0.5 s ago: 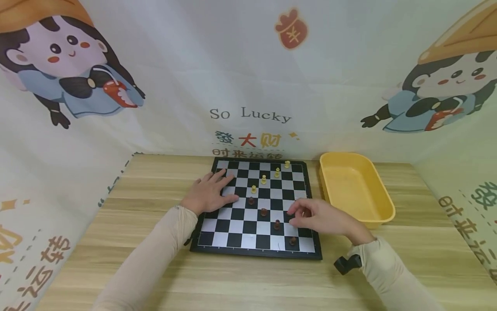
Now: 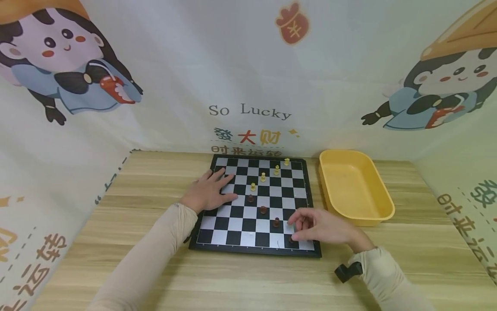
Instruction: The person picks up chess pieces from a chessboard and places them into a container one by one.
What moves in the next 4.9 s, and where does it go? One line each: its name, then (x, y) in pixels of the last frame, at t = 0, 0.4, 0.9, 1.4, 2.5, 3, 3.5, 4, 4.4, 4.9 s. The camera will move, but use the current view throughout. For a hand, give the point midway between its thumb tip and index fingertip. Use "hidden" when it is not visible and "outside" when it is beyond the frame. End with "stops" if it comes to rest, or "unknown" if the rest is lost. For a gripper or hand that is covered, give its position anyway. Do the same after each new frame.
dark brown chess pawn: (292, 240) (292, 240) (292, 239) (292, 235) (305, 206) (315, 194) (332, 177) (341, 165) stops
right hand: (282, 226) (284, 232) (282, 234) (283, 230) (294, 205) (304, 194) (319, 175) (328, 163) stops

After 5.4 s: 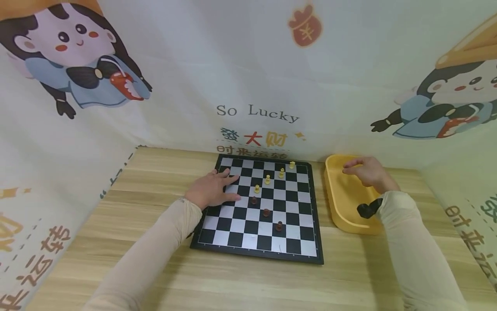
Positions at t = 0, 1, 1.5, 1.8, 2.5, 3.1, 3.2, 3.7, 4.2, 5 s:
right hand: (330, 168) (329, 175) (328, 174) (329, 171) (322, 162) (303, 170) (300, 172) (289, 181) (277, 196) (270, 216)

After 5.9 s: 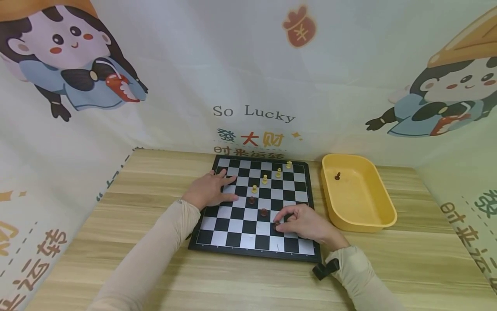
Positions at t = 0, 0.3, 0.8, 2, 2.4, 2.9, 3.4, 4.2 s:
dark brown chess pawn: (277, 225) (277, 224) (278, 223) (309, 191) (321, 177) (333, 165) (345, 153) (344, 157)
right hand: (267, 220) (268, 220) (269, 220) (296, 191) (307, 180) (318, 168) (329, 157) (329, 159)

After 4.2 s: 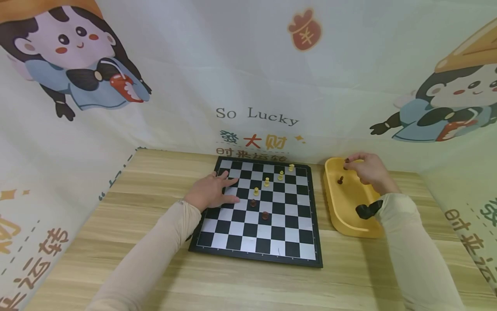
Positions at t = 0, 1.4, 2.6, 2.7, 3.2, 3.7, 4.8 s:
dark brown chess pawn: (347, 162) (344, 177) stops
right hand: (332, 163) (332, 171) (324, 165) (321, 164) (309, 165) (289, 176) (262, 198)

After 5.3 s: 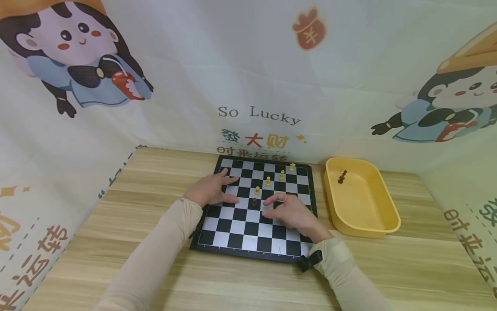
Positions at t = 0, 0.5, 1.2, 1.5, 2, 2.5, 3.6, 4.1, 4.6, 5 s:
dark brown chess pawn: (266, 215) (266, 215) (264, 212) (264, 212) (263, 214) (274, 208) (300, 192) (318, 179) (329, 169) (338, 163)
right hand: (257, 205) (256, 210) (256, 209) (255, 210) (256, 211) (265, 205) (289, 190) (306, 178) (316, 168) (323, 162)

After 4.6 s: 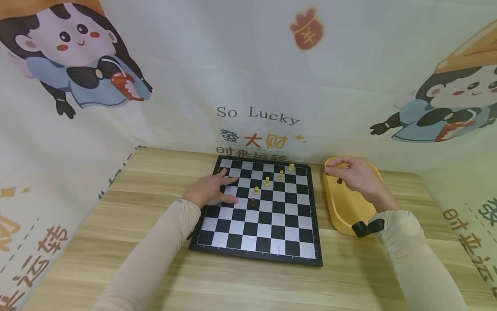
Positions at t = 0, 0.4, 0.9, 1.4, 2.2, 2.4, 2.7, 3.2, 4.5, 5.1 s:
dark brown chess pawn: (328, 169) (337, 162) (337, 165) (335, 169) (334, 175) stops
right hand: (315, 168) (322, 162) (323, 165) (321, 168) (322, 173) (322, 172) (322, 171) (316, 163) (254, 191) (247, 198)

